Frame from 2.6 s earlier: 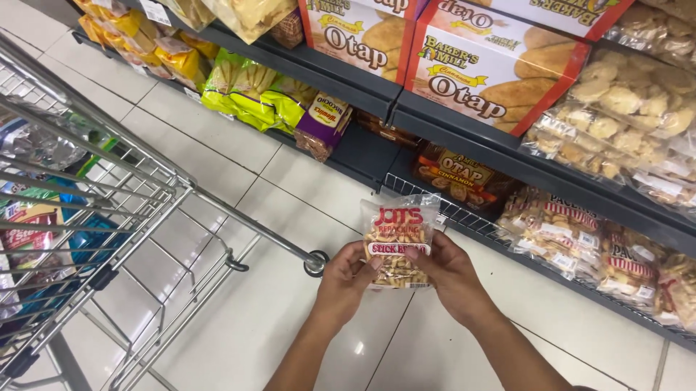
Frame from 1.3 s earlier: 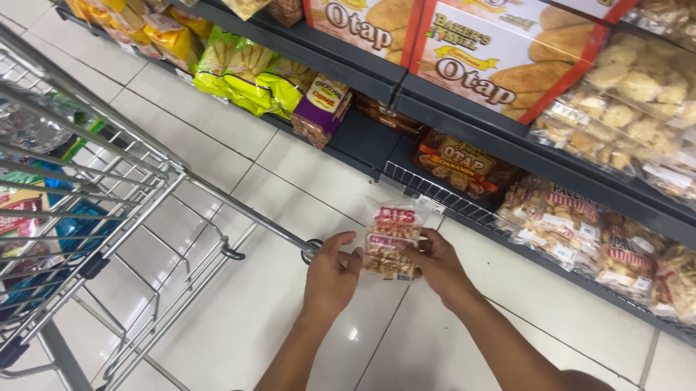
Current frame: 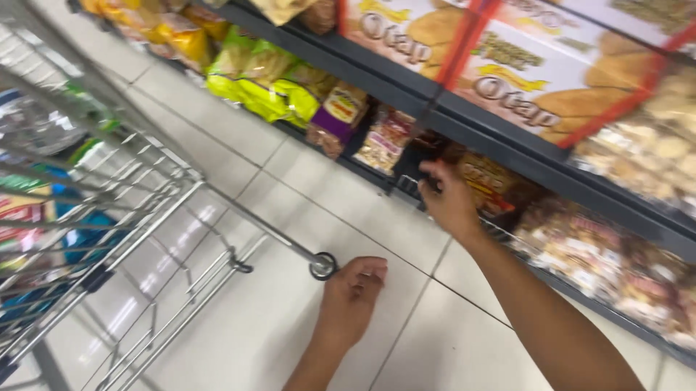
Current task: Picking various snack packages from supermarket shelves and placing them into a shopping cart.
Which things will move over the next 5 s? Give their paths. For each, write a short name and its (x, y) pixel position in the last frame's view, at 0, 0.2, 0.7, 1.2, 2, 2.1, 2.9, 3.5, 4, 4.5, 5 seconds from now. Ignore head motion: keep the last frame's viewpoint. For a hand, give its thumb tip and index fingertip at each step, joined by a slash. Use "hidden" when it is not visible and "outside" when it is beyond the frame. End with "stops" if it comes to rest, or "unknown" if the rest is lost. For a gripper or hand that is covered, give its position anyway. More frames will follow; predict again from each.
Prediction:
clear bag of Jojo's stick bread: (385, 139) (385, 139) (385, 139) (365, 143) (576, 302) (665, 333) outside hidden hidden hidden hidden
dark brown Otap Cinnamon pack: (486, 185) (486, 185) (486, 185) (486, 185) (486, 185) (486, 185) (486, 185) (456, 199) (445, 190) (434, 261) (408, 321)
left hand: (377, 278)/(386, 267) (385, 284)/(393, 269) (383, 295)/(391, 283) (343, 320)/(347, 303) (500, 323)/(487, 283) (573, 330)/(562, 300) (628, 351)/(628, 325) (465, 304)/(472, 290) (410, 312)/(420, 303) (341, 284)/(335, 264) (363, 310)/(365, 291)
right hand: (424, 181)/(429, 163) (469, 206)/(467, 191) (392, 165)/(394, 162) (380, 149)/(389, 147) (579, 308)/(570, 300) (658, 340)/(648, 329) (694, 361)/outside (469, 220)/(476, 193) (456, 207)/(468, 180) (457, 267)/(472, 232) (477, 258)/(461, 248)

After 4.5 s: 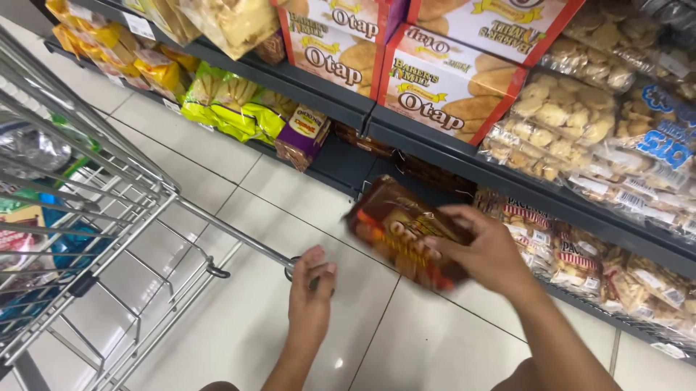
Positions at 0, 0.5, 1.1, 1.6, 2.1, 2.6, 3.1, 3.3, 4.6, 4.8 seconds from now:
dark brown Otap Cinnamon pack: (408, 235) (393, 294) (360, 265) (356, 263) (391, 252) outside hidden hidden hidden hidden
left hand: (332, 272)/(325, 255) (353, 294)/(354, 278) (322, 273)/(326, 268) (320, 273)/(325, 265) (334, 270)/(332, 265) (311, 186)/(337, 199) unknown
right hand: (430, 242)/(441, 211) (448, 235)/(436, 230) (401, 263)/(400, 254) (400, 260)/(396, 250) (436, 271)/(432, 248) (597, 235)/(559, 205) outside unknown

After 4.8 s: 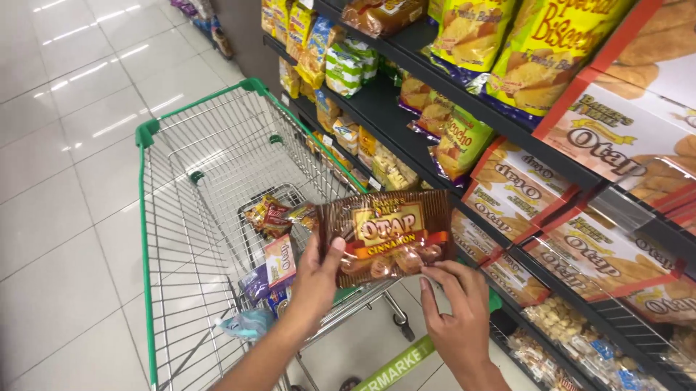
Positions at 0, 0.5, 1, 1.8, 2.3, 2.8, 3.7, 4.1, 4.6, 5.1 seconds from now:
dark brown Otap Cinnamon pack: (386, 236) (342, 205) (309, 235) (317, 241) (331, 205) (256, 102) stops
metal shopping cart with green trim: (261, 234) (261, 234) (261, 234) (261, 234) (261, 234) (261, 234) (266, 189) (243, 170) (234, 139) (216, 91)
left hand: (339, 236)/(341, 222) (300, 210)/(304, 200) (288, 235)/(282, 232) (305, 254)/(304, 255) (340, 236)/(344, 234) (356, 242)/(357, 239) (392, 264)/(386, 240) (361, 227)/(357, 206) (322, 187)/(319, 168) (299, 151)/(294, 123)
right hand: (426, 282)/(430, 268) (383, 245)/(377, 220) (390, 255)/(381, 243) (393, 260)/(384, 249) (389, 263)/(382, 254) (378, 270)/(378, 275) (393, 258)/(398, 233) (361, 223)/(366, 203) (324, 182)/(329, 164) (306, 150)/(299, 122)

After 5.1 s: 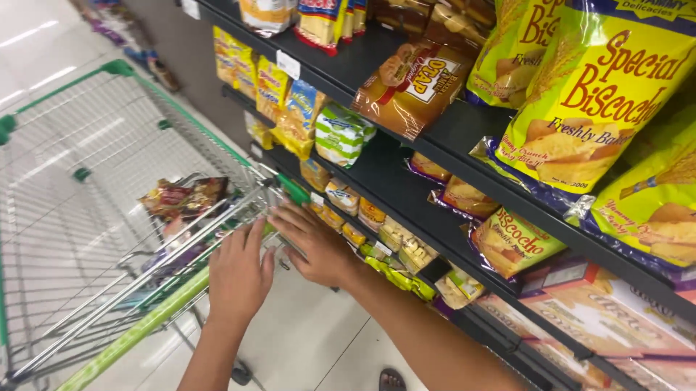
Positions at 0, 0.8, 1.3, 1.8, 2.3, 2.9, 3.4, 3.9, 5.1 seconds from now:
metal shopping cart with green trim: (136, 217) (162, 170) (173, 144) stops
small green-yellow Biscocho bag: (513, 239) (513, 239) (513, 239) (562, 257) (504, 242) (398, 265) (384, 268) (384, 271) (387, 244)
left hand: (274, 255)/(262, 220) (274, 223)/(260, 184) (376, 265)/(377, 232) (436, 320)/(443, 304) (389, 288)/(394, 278) (354, 268)/(358, 251) (376, 290)/(375, 267) (373, 294)/(375, 272) (380, 287)/(370, 248)
right hand: (284, 253)/(269, 218) (451, 255)/(467, 236) (514, 271)/(547, 257) (521, 255)/(599, 259) (486, 238)/(512, 231) (405, 282)/(415, 274) (436, 277)/(413, 273) (421, 265)/(413, 259) (433, 257)/(422, 248)

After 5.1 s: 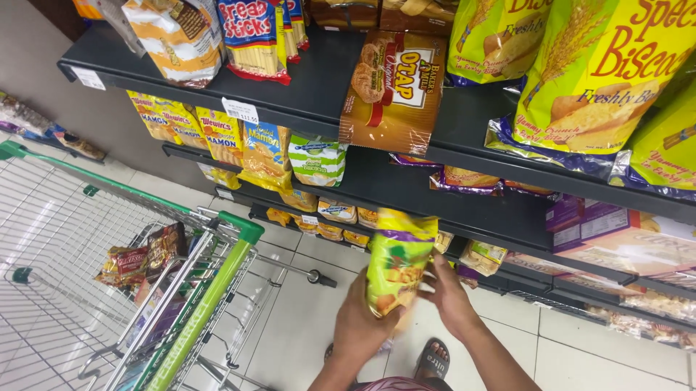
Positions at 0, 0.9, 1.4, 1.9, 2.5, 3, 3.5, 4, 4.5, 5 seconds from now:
small green-yellow Biscocho bag: (397, 269) (404, 263) (431, 258) (491, 231) (500, 219) (513, 215) (523, 212) stops
golden brown Otap Original pack: (393, 91) (393, 91) (393, 91) (393, 91) (393, 91) (393, 91) (393, 91) (393, 91) (379, 119) (408, 174)
left hand: (402, 311)/(375, 271) (381, 304)/(371, 258) (421, 285)/(413, 246) (486, 229)/(463, 193) (489, 213)/(479, 191) (491, 212)/(475, 183) (408, 216)/(408, 206) (322, 123)/(315, 110) (336, 134)/(330, 139) (337, 207)/(341, 195)
right hand: (440, 258)/(423, 248) (437, 271)/(418, 262) (442, 270)/(458, 238) (505, 225)/(527, 199) (505, 240)/(532, 204) (501, 246)/(538, 206) (453, 234)/(454, 212) (415, 145)/(434, 111) (429, 157)/(443, 129) (455, 194)/(455, 176)

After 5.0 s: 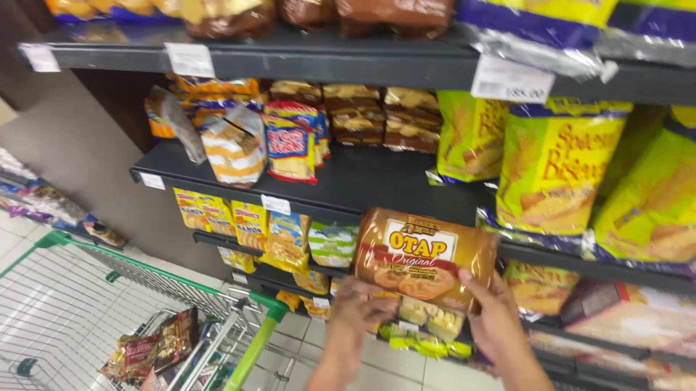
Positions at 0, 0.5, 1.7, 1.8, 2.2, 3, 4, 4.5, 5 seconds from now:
golden brown Otap Original pack: (424, 258) (410, 322) (397, 339) (397, 339) (401, 345) (421, 357) (387, 302) (407, 207) (441, 189)
left hand: (366, 290)/(366, 278) (362, 325)/(362, 305) (349, 338)/(353, 324) (348, 337)/(353, 324) (363, 366)/(356, 343) outside (342, 317)/(331, 282) (359, 206)/(334, 176) (394, 189)/(370, 175)
right hand: (467, 275)/(464, 259) (465, 314)/(452, 303) (450, 330)/(437, 319) (450, 330)/(436, 319) (436, 346)/(439, 313) (449, 315)/(426, 315) (442, 307)/(452, 283) (451, 237)/(485, 188) (477, 217)/(486, 189)

